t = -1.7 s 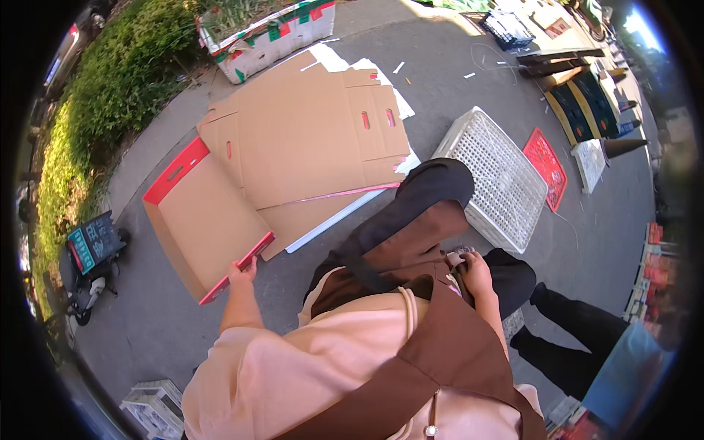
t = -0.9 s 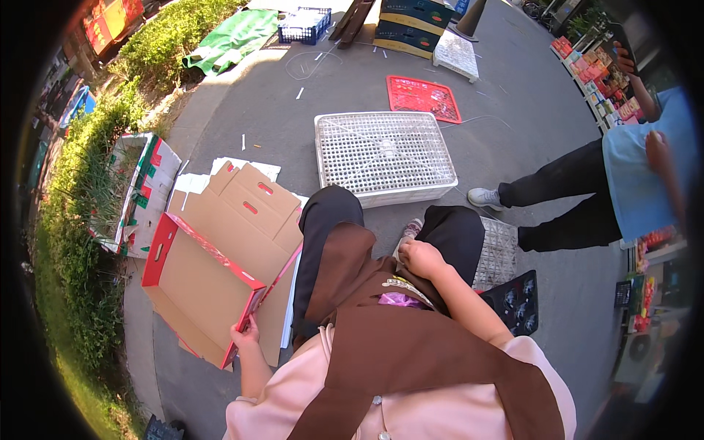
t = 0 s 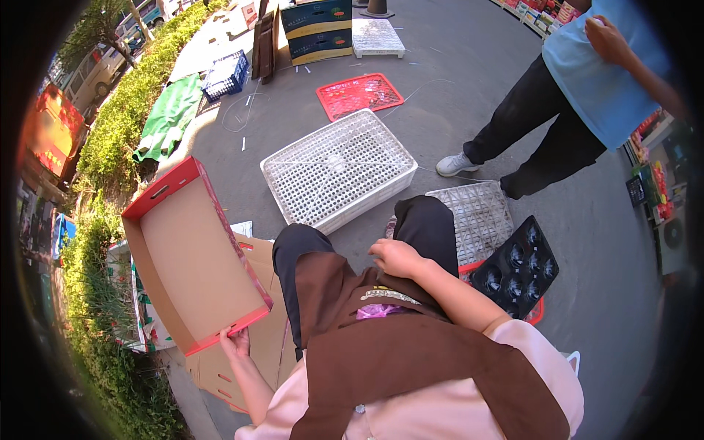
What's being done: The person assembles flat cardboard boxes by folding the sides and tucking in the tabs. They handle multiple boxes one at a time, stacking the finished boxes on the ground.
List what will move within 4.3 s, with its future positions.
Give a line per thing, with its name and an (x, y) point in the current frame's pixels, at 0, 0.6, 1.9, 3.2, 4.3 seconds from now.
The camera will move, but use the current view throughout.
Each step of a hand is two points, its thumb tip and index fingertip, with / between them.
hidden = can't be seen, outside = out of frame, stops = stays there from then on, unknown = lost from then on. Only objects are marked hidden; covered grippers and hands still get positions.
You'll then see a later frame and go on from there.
red and brown cardboard tray box: (196, 260) (198, 266) (276, 426) stops
left hand: (228, 327)/(228, 323) (231, 339)/(230, 334) (288, 360)/(294, 357) (276, 339)/(291, 338) (273, 344)/(285, 342)
right hand: (378, 261)/(373, 253) (386, 255)/(383, 251) (368, 269)/(369, 266) (393, 260)/(393, 256) (397, 262)/(394, 259)

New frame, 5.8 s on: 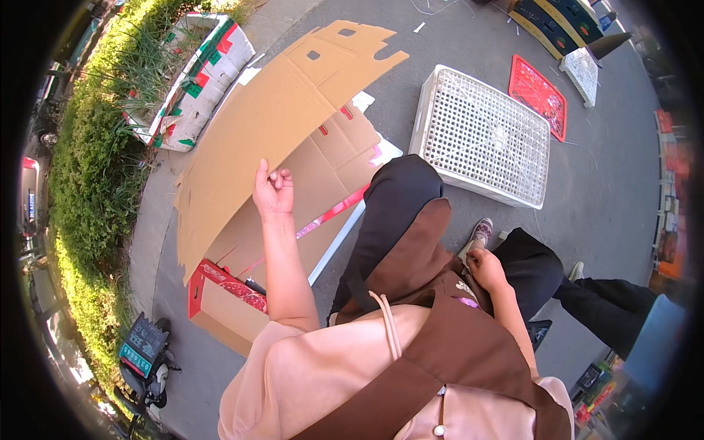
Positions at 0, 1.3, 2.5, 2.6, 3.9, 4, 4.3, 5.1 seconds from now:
red and brown foldable cardboard tray box: (262, 137) (518, 145) (489, 136) (490, 135) (494, 126) (493, 127) (494, 128) (487, 132)
left hand: (261, 162)/(265, 166) (438, 128)/(434, 124) (432, 175)/(425, 166) (431, 177)/(424, 170) (474, 192)/(468, 189) (477, 194)/(470, 191) (473, 191)/(467, 189) (455, 202)/(450, 199)
right hand: (472, 261)/(471, 255) (550, 226)/(552, 227) (497, 218)/(501, 212) (495, 217)/(499, 212) (499, 208)/(510, 204) (489, 225)/(503, 226) (493, 229)/(491, 223) (492, 224)/(494, 216)

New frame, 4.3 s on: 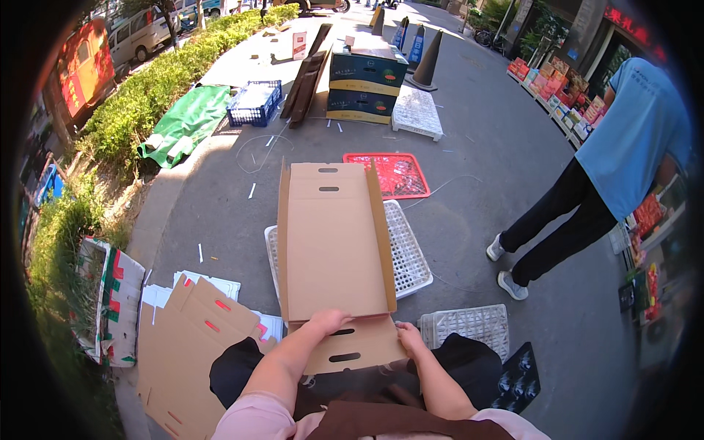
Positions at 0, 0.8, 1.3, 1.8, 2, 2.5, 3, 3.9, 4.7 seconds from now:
red and brown foldable cardboard tray box: (334, 256) (329, 265) (314, 264) (330, 265) (338, 263) (333, 253) (333, 252) (336, 249) (331, 254)
left hand: (351, 320)/(349, 319) (345, 336)/(342, 334) (266, 319)/(239, 322) (292, 332)/(282, 326) (294, 340)/(286, 318) (299, 326)/(294, 331) (299, 319)/(284, 302) (301, 320)/(289, 300) (311, 335)/(319, 325)
right hand: (398, 333)/(395, 327) (388, 333)/(385, 325) (382, 330)/(383, 326) (390, 325)/(392, 320) (394, 322)/(399, 316) (397, 303)/(401, 311) (391, 298)/(403, 303) (393, 300)/(397, 301) (376, 324)/(367, 320)

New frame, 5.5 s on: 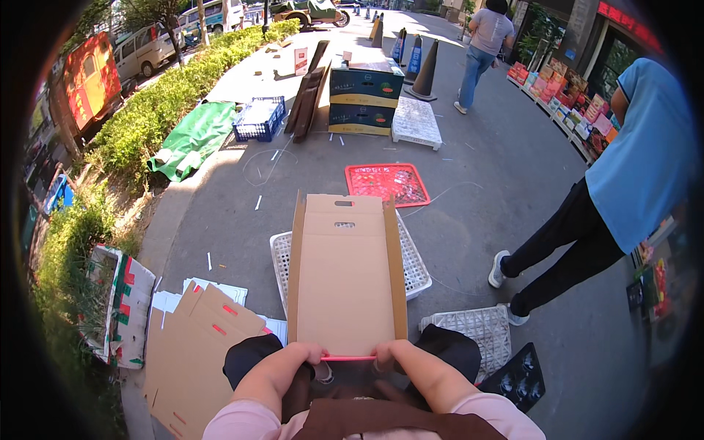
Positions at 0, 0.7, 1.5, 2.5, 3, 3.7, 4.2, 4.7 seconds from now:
red and brown foldable cardboard tray box: (345, 284) (344, 286) (346, 287) (317, 272) (297, 274) (350, 279) (344, 272) (341, 269)
left hand: (315, 361)/(328, 357) (317, 367)/(322, 363) (319, 368)/(321, 365) (243, 322)/(241, 321) (181, 238)/(186, 227) (295, 333)/(296, 330) (307, 336)/(299, 330) (325, 333)/(321, 328)
right hand: (385, 366)/(376, 366) (386, 367)/(376, 370) (389, 369)/(385, 372) (387, 272)/(399, 235) (400, 264)/(406, 263) (403, 298)/(411, 299) (407, 319)/(405, 318) (384, 321)/(391, 318)

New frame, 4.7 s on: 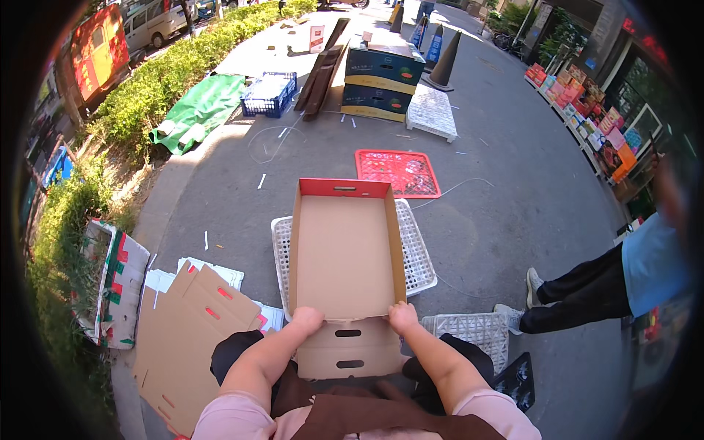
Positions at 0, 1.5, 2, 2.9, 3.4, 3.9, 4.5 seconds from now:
red and brown foldable cardboard tray box: (345, 260) (346, 256) (338, 265) (331, 266) (333, 267) (332, 257) (341, 254)
left hand: (323, 326)/(319, 319) (354, 318)/(356, 316) (341, 329)/(344, 327) (276, 309)/(268, 296) (291, 341)/(290, 334) (289, 318)/(283, 322) (294, 310)/(279, 301)
right hand: (385, 317)/(393, 314) (404, 334)/(400, 327) (385, 331)/(389, 311) (380, 319)/(379, 312) (386, 321)/(385, 314) (387, 304)/(402, 304) (382, 313)/(392, 318)

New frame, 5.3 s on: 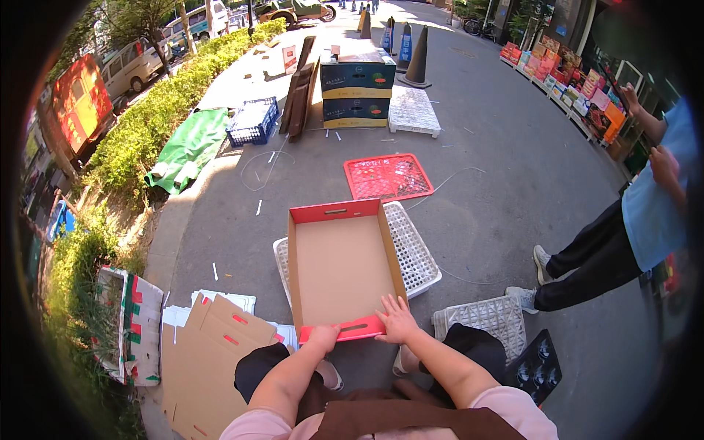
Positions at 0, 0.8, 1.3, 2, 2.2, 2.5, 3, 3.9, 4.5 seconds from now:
red and brown foldable cardboard tray box: (343, 271) (355, 293) (355, 296) (361, 296) (359, 294) (357, 292) (353, 292) (168, 342) outside
left hand: (331, 337)/(334, 330) (335, 367)/(344, 362) (338, 369)/(345, 365) (340, 372)/(341, 368) (339, 372)/(340, 368) (343, 368)/(340, 363) (299, 326)/(301, 324) (194, 418)/(178, 388) outside
right hand: (378, 337)/(377, 310) (402, 360)/(397, 356) (398, 360)/(390, 363) (406, 364)/(398, 366) (402, 366)/(398, 366) (394, 361)/(391, 360) (393, 355)/(385, 350) (297, 389)/(282, 387) (276, 406)/(260, 401)

